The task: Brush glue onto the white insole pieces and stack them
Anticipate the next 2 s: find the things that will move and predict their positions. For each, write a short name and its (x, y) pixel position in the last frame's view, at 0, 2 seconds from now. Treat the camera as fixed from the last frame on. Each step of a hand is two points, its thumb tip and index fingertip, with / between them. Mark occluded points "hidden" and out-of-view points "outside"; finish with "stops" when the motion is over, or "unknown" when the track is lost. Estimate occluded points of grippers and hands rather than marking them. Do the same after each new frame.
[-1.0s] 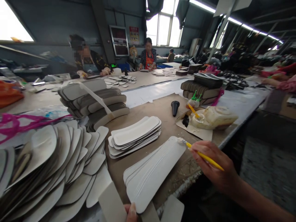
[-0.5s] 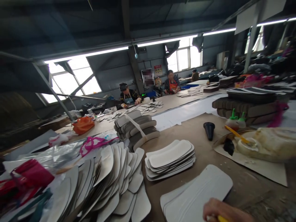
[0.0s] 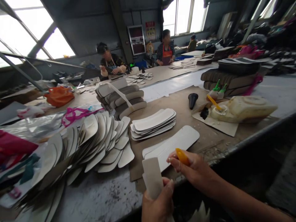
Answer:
yellow-handled glue brush: (182, 157) (193, 129)
right hand: (170, 163)/(171, 170) (180, 139)/(187, 143)

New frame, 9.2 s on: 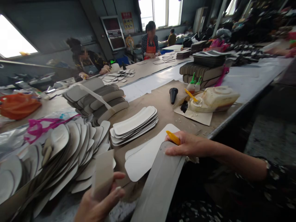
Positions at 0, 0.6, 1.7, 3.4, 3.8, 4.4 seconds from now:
yellow-handled glue brush: (175, 139) (170, 157) (161, 161) (154, 168) (172, 140) (165, 159)
bunch of pale fabric strips: hidden (130, 164) (129, 166) hidden (123, 167) (136, 162)
white insole piece: (158, 186) (152, 180) (149, 178) (149, 174) (146, 175) (155, 177)
single pale fabric strip: (160, 185) (153, 182) (150, 179) (150, 175) (147, 176) (156, 178)
right hand: (167, 153)/(172, 152) (164, 155)/(162, 156) (155, 162)/(153, 157) (152, 156)/(148, 159) (167, 139)/(167, 141) (160, 163)/(163, 162)

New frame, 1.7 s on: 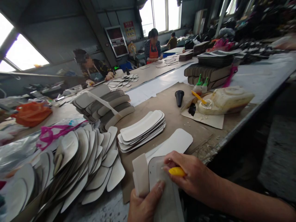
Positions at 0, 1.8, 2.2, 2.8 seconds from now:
yellow-handled glue brush: (176, 171) (169, 180) (186, 148) (181, 170)
bunch of pale fabric strips: (141, 178) hidden (135, 178) (149, 172)
white insole piece: (164, 191) (165, 188) (160, 187) (171, 190)
single pale fabric strip: (165, 192) (166, 189) (161, 189) (172, 192)
right hand: (169, 172)/(166, 168) (166, 166)/(162, 169) (181, 146)/(181, 149) (176, 174)/(179, 174)

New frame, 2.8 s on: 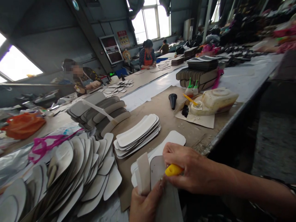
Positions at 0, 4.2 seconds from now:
yellow-handled glue brush: (173, 171) (173, 142)
bunch of pale fabric strips: (143, 176) (121, 187)
white insole piece: (164, 191) (135, 131)
left hand: (165, 179)/(164, 176) (134, 179)/(132, 185)
right hand: (168, 175)/(170, 174) (166, 138)/(169, 143)

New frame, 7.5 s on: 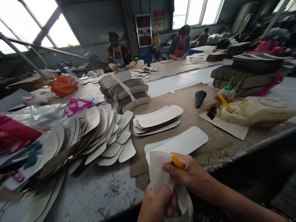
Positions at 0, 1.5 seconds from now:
yellow-handled glue brush: (178, 162) (202, 127)
bunch of pale fabric strips: (158, 179) (133, 176)
left hand: (174, 182)/(175, 187) (147, 171)/(146, 176)
right hand: (162, 166)/(171, 176) (188, 136)/(196, 141)

